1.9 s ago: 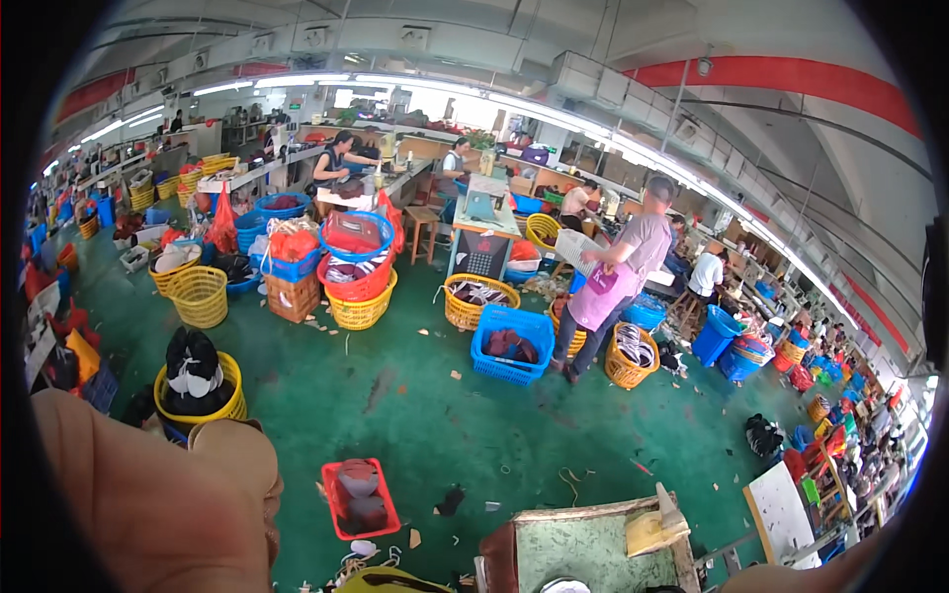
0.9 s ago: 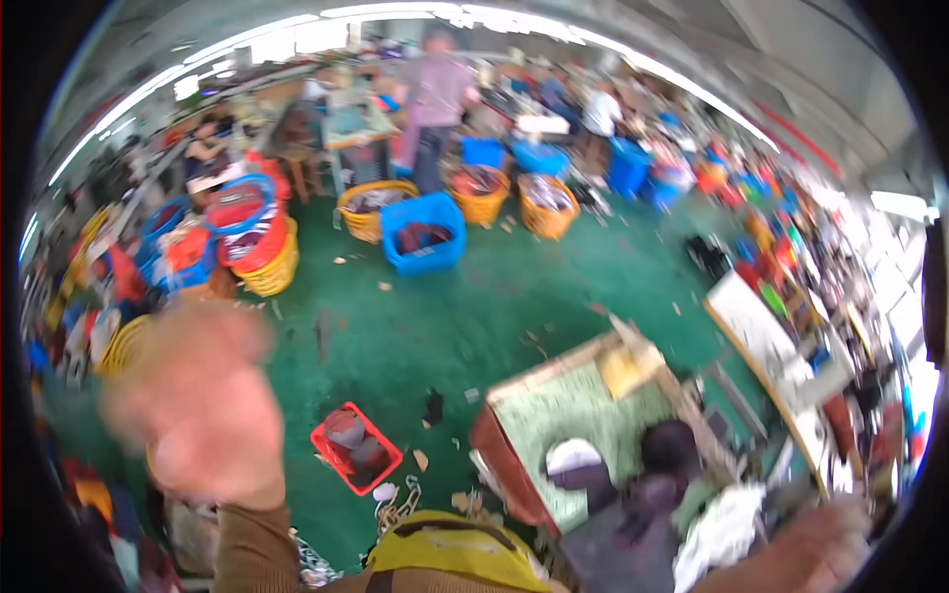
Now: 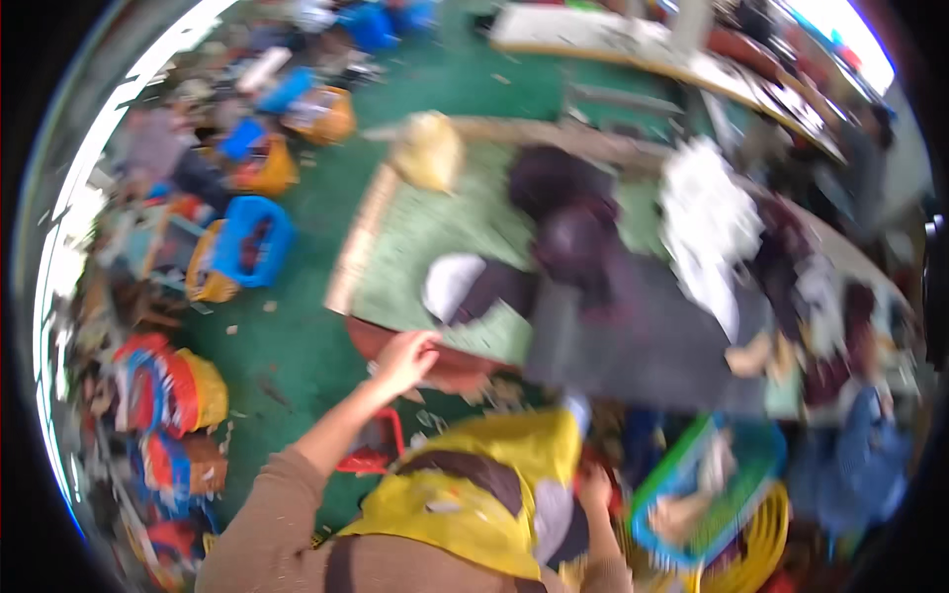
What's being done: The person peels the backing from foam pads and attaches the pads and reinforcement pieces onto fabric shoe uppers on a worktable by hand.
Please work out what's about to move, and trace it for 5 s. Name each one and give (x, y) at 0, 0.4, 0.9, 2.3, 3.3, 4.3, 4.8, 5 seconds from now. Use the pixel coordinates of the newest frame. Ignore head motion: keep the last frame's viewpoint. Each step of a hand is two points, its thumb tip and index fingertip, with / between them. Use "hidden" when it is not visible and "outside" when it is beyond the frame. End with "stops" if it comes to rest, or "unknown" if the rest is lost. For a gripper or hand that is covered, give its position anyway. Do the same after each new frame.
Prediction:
dark shoe upper with white toe reinforcement: (474, 288) (511, 294) (469, 292) (460, 281) stops
dark fabric shoe upper with pink stitching: (583, 252) (583, 252) (583, 252) (583, 252) (583, 252) (635, 344) (594, 363) (611, 369)
left hand: (444, 355)/(442, 336) (492, 279)/(478, 274) (449, 282)/(433, 265) (521, 469)/(517, 465) (599, 258)/(595, 257) (635, 417)/(630, 412) (612, 366)/(610, 361) (635, 361)/(633, 360)
right hand: (584, 474)/(594, 465) (624, 378)/(628, 374) (619, 349)/(620, 344) (607, 483)/(605, 480) (618, 416)/(615, 414) (675, 480)/(676, 470) (671, 454)/(674, 448) (680, 407)/(690, 388)

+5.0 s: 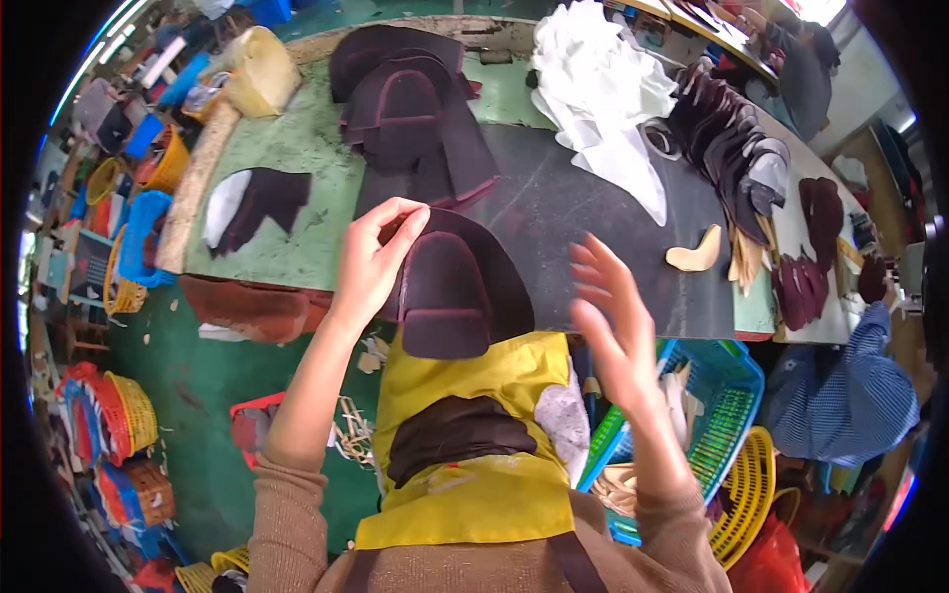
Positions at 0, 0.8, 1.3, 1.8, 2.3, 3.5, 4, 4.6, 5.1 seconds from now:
white half-moon reinforcement piece: hidden hidden hidden hidden (691, 149) (624, 130) (549, 120) (515, 113) (487, 125)
white half-moon reinforcement piece: hidden hidden hidden hidden hidden (626, 147) (559, 173) (534, 159) (531, 161)
left hand: (430, 215)/(432, 218) (453, 195)/(463, 162) (555, 226)/(574, 205) (598, 262)/(616, 249) (600, 239)/(626, 239) (526, 136)/(539, 98) (537, 97)/(534, 110) (503, 96)/(499, 95) (497, 179)/(485, 163)
right hand: (560, 307)/(580, 260) (646, 176)/(645, 175) (697, 406)/(705, 403) (775, 314)/(771, 312) (792, 224)/(787, 227) (657, 137)/(663, 136) (598, 126)/(599, 111) (624, 103)/(616, 88) (552, 125)/(561, 140)

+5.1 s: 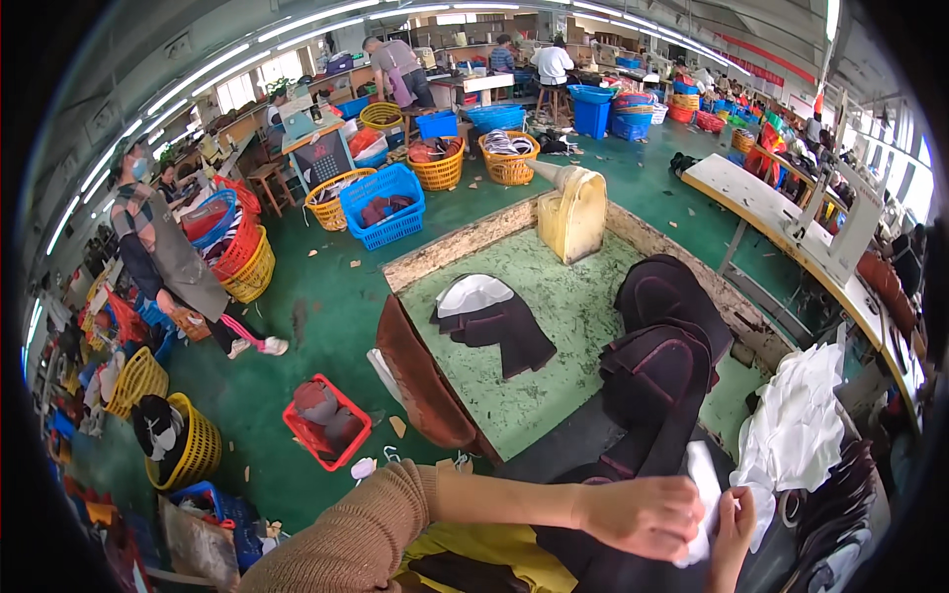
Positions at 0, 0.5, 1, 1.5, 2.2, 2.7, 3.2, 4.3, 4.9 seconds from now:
white half-moon reinforcement piece: (701, 497) (663, 525) (657, 452) (649, 446) (559, 508) (684, 434) (661, 409) stops
white half-moon reinforcement piece: (701, 504) (665, 528) (658, 453) (682, 474) (698, 566) stops
left hand: (679, 551)/(682, 544) (675, 487)/(682, 476) (675, 426)/(673, 419) (676, 425)/(675, 420) (595, 478)/(598, 478) (681, 421)/(690, 406) (661, 512)/(669, 502) (434, 552)/(399, 558) (519, 457)/(519, 479)
right hand: (731, 493)/(727, 504) (713, 517)/(714, 500) (640, 511)/(694, 471) (708, 488)/(719, 481) (687, 503)/(686, 502) (705, 506)/(713, 505) (659, 503)/(681, 511) (440, 553)/(456, 552) (612, 440)/(609, 443)

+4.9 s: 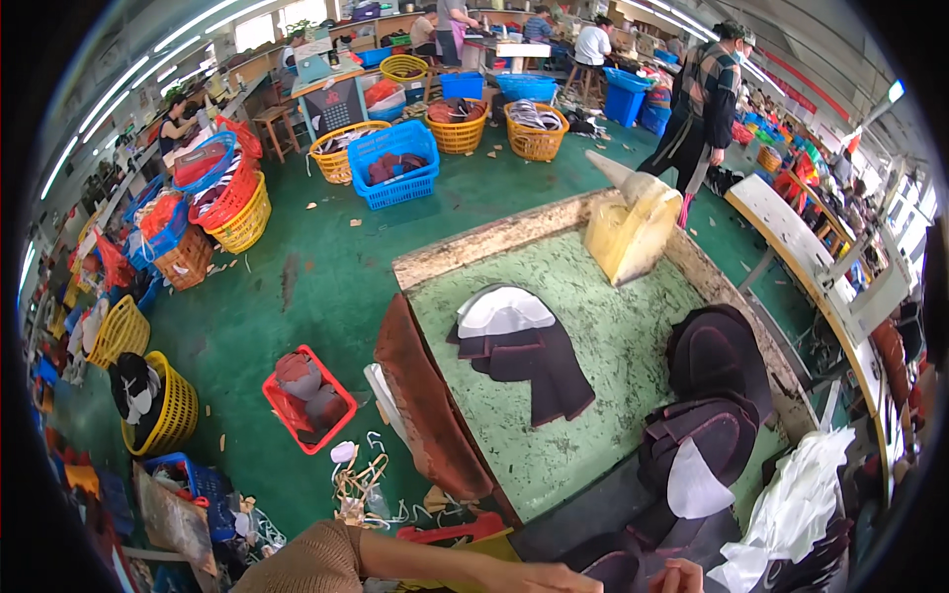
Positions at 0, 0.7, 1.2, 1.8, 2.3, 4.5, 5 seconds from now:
dark fabric shoe upper with pink stitching: (608, 566) (608, 566) (608, 566) (608, 566) (608, 566) outside outside
white half-moon reinforcement piece: (695, 483) (705, 472) (628, 585) (658, 562) (660, 556) (633, 575) (626, 553)
left hand: outside outside (642, 562)/(654, 576) (641, 561)/(628, 563) (629, 549)/(627, 548) (669, 577)/(656, 578) (670, 569)/(666, 567)
right hand: (672, 566)/(667, 565) (735, 488)/(759, 467) outside (678, 578)/(675, 588) (672, 576)/(683, 580) (706, 569)/(716, 566) (687, 573)/(695, 574)

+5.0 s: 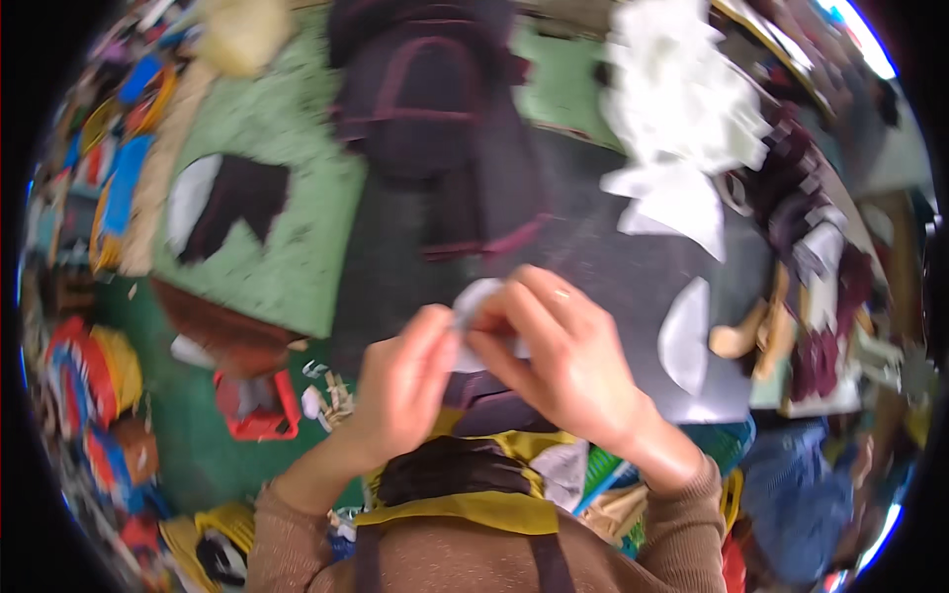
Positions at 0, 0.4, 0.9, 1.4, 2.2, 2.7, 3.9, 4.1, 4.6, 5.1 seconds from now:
dark fabric shoe upper with pink stitching: (486, 393) (452, 373) stops
white half-moon reinforcement piece: (474, 314) (455, 329) stops
curved foam pad: (737, 337) (737, 337) (727, 306) hidden hidden hidden (374, 401) (380, 397) (485, 398) (480, 459)
curved foam pad: hidden hidden (707, 301) hidden hidden (591, 239) (577, 222) stops
peeled tan backing paper: hidden hidden hidden hidden hidden hidden (498, 273) (518, 263) (572, 300) (545, 477)
left hand: (451, 337)/(452, 335) (477, 353)/(494, 314) (630, 386)/(652, 368) (723, 584)/(727, 542) outside/(615, 547) (545, 370)/(474, 354) (421, 569)/(414, 546) outside/(403, 570) (445, 575)/(445, 555) (400, 465)/(470, 429)
right hand: (483, 330)/(501, 324) (713, 366)/(712, 346) (757, 329)/(766, 303) (733, 578)/(727, 545) (595, 562)/(602, 520) unknown

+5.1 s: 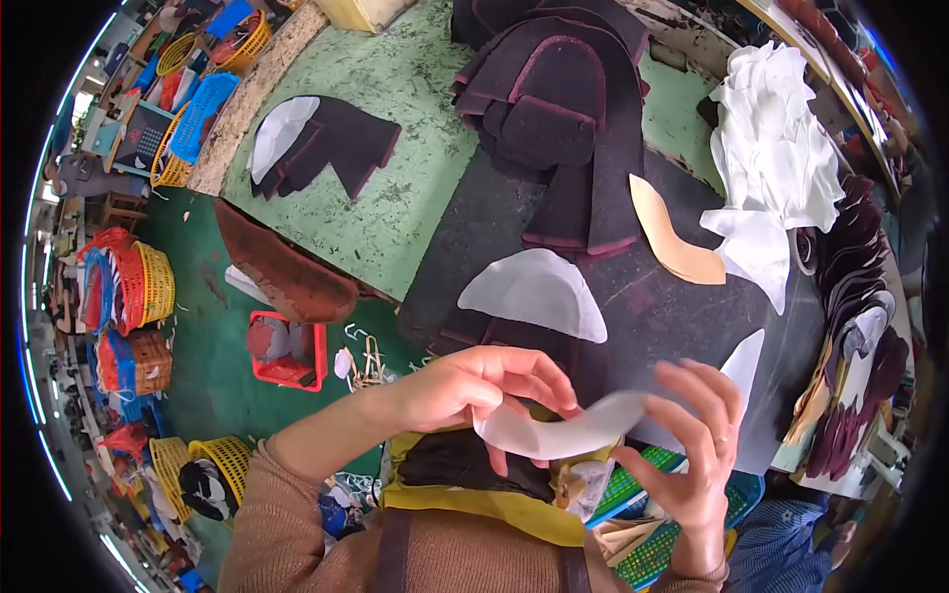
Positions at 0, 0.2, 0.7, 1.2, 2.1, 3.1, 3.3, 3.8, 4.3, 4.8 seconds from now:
dark fabric shoe upper with pink stitching: (526, 344) (526, 344) (526, 344) (526, 344) (526, 344) (519, 399) (509, 384) (320, 192) (270, 171) (270, 171)
white half-moon reinforcement piece: (535, 294) (535, 294) (535, 294) (535, 294) (535, 294) (524, 371) (517, 342) (302, 141) (247, 139) (247, 139)
curved foam pad: (560, 433) (566, 367) (545, 235) (538, 240) (567, 276) (514, 347) (503, 311) (296, 112) (245, 120) (245, 120)
dark fabric shoe upper with pink stitching: (560, 107) (560, 107) (560, 107) (560, 107) (560, 107) (560, 107) (560, 107) (560, 107) (542, 96) (523, 241)
left hand: (493, 419)/(568, 397) (479, 315)/(555, 341) (500, 216)/(481, 236) (490, 230)/(463, 226) (534, 319)/(568, 285) (485, 369)/(453, 341) (469, 331)/(445, 301) (241, 153)/(237, 139) (403, 77)/(390, 7) (262, 148)/(258, 134)
right hand: (633, 438)/(652, 400) (620, 399)/(637, 381) (609, 236)/(614, 256) (586, 247)/(598, 262) (596, 310)/(609, 305) (521, 380)/(545, 373) (511, 335)/(537, 329) (539, 207)/(535, 179) (552, 48)/(556, 30) (384, 112)/(407, 113)

